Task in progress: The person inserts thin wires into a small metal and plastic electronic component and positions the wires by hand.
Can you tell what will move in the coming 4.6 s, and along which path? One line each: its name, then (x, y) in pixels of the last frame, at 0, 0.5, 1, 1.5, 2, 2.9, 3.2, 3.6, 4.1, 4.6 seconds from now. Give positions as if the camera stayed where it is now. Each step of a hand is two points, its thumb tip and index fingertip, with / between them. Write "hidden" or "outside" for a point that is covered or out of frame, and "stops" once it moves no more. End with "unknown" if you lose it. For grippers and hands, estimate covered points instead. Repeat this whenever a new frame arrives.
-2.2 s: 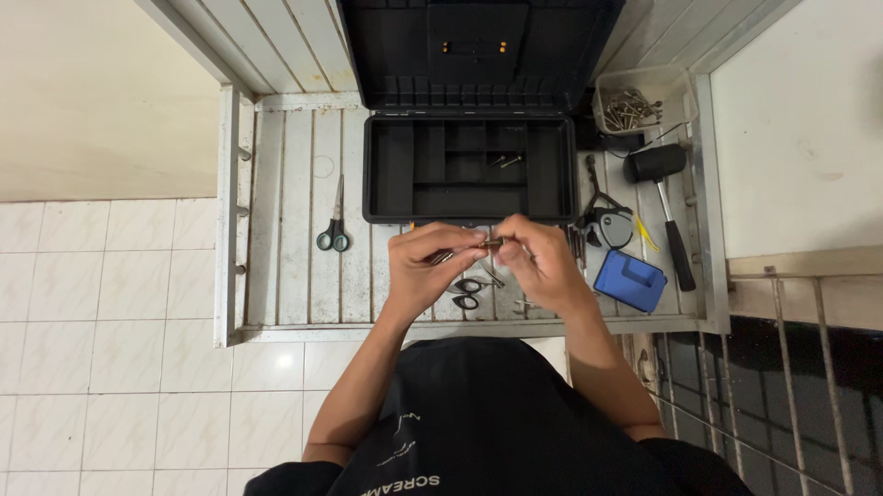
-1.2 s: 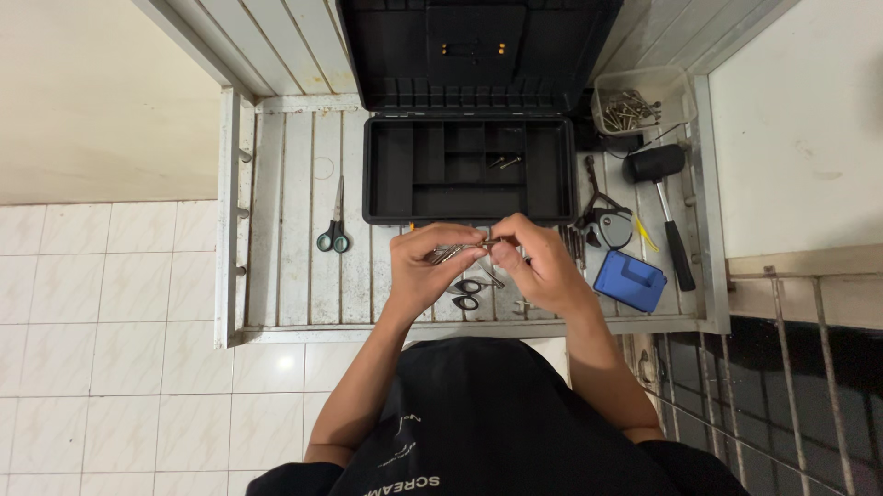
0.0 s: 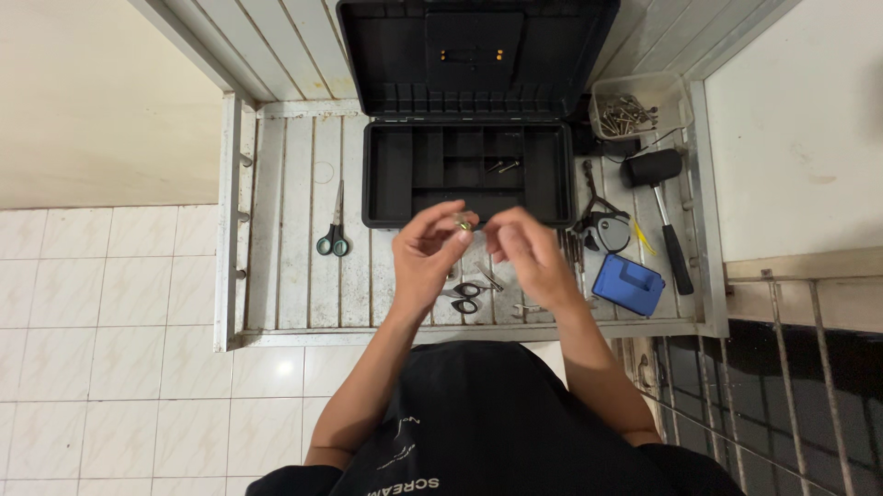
brass-coloured bolt with nut: (465, 225) (484, 242) stops
left hand: (468, 236)/(462, 209) (483, 253)/(484, 230) (485, 253)/(488, 230) (489, 255)/(492, 237) (485, 257)/(488, 236) (486, 250)/(483, 239) (483, 252)/(491, 233) (483, 251)/(486, 230) (490, 259)/(487, 238) (489, 256)/(487, 240)
right hand: (503, 229)/(486, 232) (500, 233)/(485, 252) (498, 240)/(482, 251) (498, 242)/(478, 241) (502, 243)/(485, 250) (495, 245)/(483, 256) (502, 243)/(483, 243) (496, 245)/(481, 249) (492, 248)/(478, 252) (485, 255)/(484, 254)

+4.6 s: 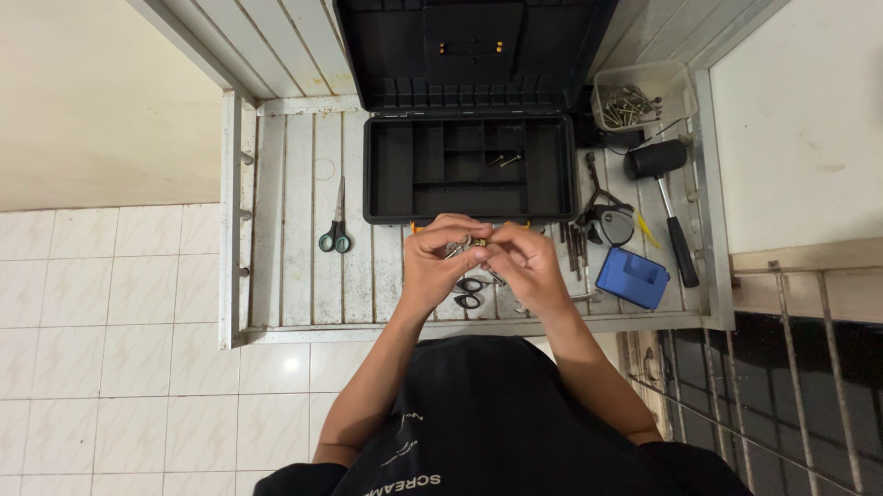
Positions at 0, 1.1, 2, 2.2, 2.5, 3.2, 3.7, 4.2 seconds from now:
left hand: (488, 253)/(485, 237) (489, 257)/(486, 234) (484, 250)/(479, 236) (487, 254)/(483, 235) (488, 254)/(484, 235) (480, 245)/(475, 231) (485, 246)/(479, 232) (481, 247)/(465, 230)
right hand: (483, 252)/(483, 252) (505, 237)/(489, 244) (489, 251)/(482, 246) (494, 236)/(477, 254) (496, 239)/(479, 248) (502, 231)/(491, 252) (488, 243)/(480, 254) (494, 238)/(483, 248)

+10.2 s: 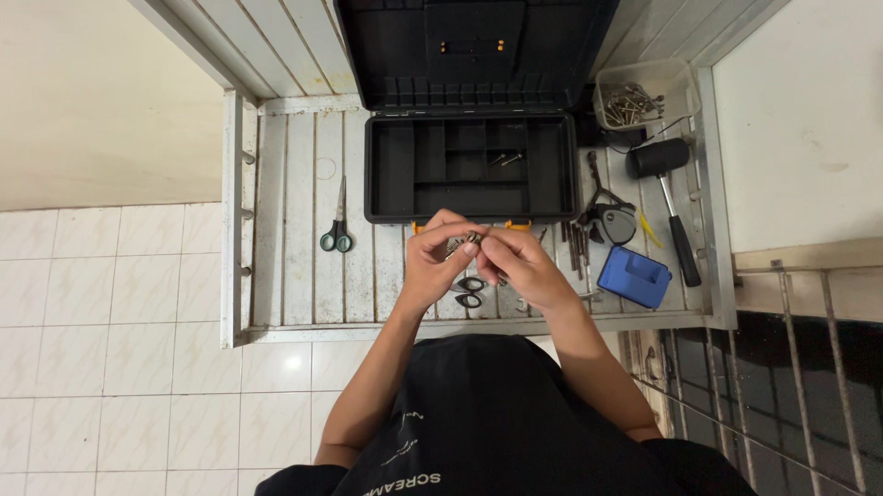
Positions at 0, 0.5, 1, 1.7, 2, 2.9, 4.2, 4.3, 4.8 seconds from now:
left hand: (476, 246)/(480, 230) (471, 240)/(475, 230) (469, 242)/(480, 228) (467, 244)/(480, 234) (467, 246)/(477, 235) (475, 254)/(488, 245) (423, 253)/(423, 243) stops
right hand: (489, 241)/(478, 261) (477, 241)/(478, 244) (481, 241)/(479, 240) (477, 244)/(477, 242) (474, 246)/(474, 245) (488, 255)/(486, 273) (523, 175)/(524, 167) (517, 166)/(518, 156) (512, 167)/(511, 160)

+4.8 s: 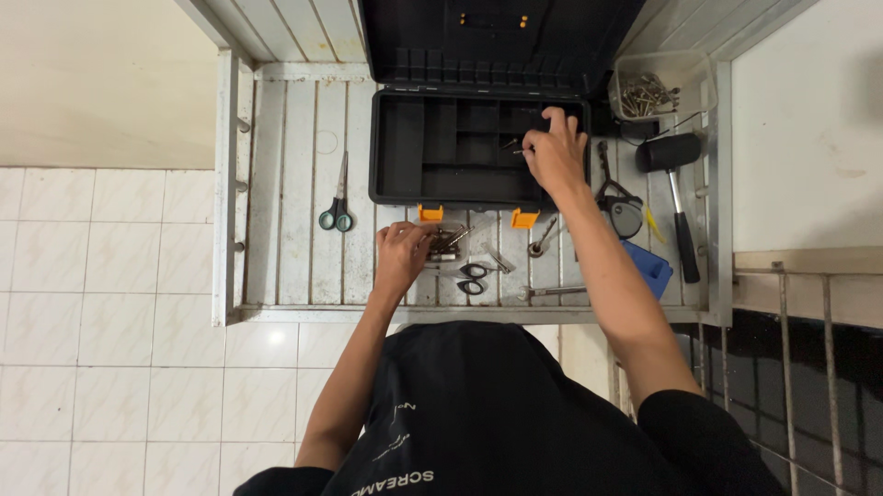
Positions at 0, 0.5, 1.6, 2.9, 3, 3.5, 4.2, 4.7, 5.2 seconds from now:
brass-coloured bolt: (521, 152) (525, 145) (511, 176) (507, 215) (519, 220) (525, 235) (521, 235) (516, 237) (515, 243)
small metal nut: hidden hidden hidden (473, 217) (477, 217) (503, 238) (511, 244) (505, 238) (500, 242)
left hand: (429, 238)/(433, 227) (425, 235)/(427, 228) (430, 240)/(431, 242) (474, 221)/(472, 207) (477, 226)/(476, 204) (501, 250)/(501, 230) (506, 254)/(506, 239) (501, 249)/(501, 230) (497, 251)/(497, 240)
right hand: (528, 156)/(527, 149) (527, 149)/(530, 144) (508, 178)/(516, 172) (521, 206)/(529, 206) (523, 217)/(535, 215) (525, 239)/(540, 234) (525, 236)/(526, 230) (524, 241)/(523, 241) (534, 246)/(524, 233)

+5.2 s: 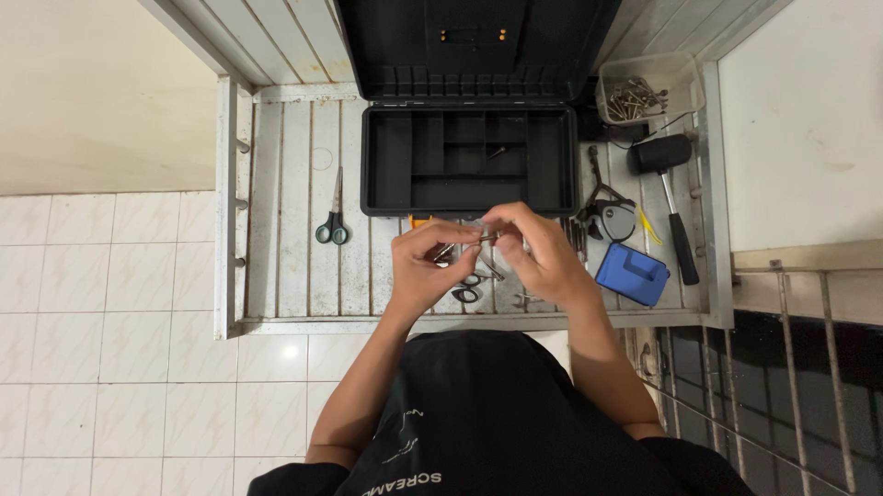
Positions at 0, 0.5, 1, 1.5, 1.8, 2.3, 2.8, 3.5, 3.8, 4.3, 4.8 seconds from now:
brass-coloured bolt: (490, 238) (489, 242) (488, 243) (465, 225) (469, 232) (469, 229) (465, 239) (467, 239) (468, 235) stops
right hand: (505, 240)/(499, 229) (508, 247)/(494, 234) (487, 233)/(504, 250) (501, 229)/(475, 241) (493, 232)/(474, 247) (487, 243)/(474, 256) (486, 245)/(476, 260) (485, 245)/(477, 253) (489, 241)/(482, 257) (484, 244)/(471, 237) (493, 241)/(480, 255)

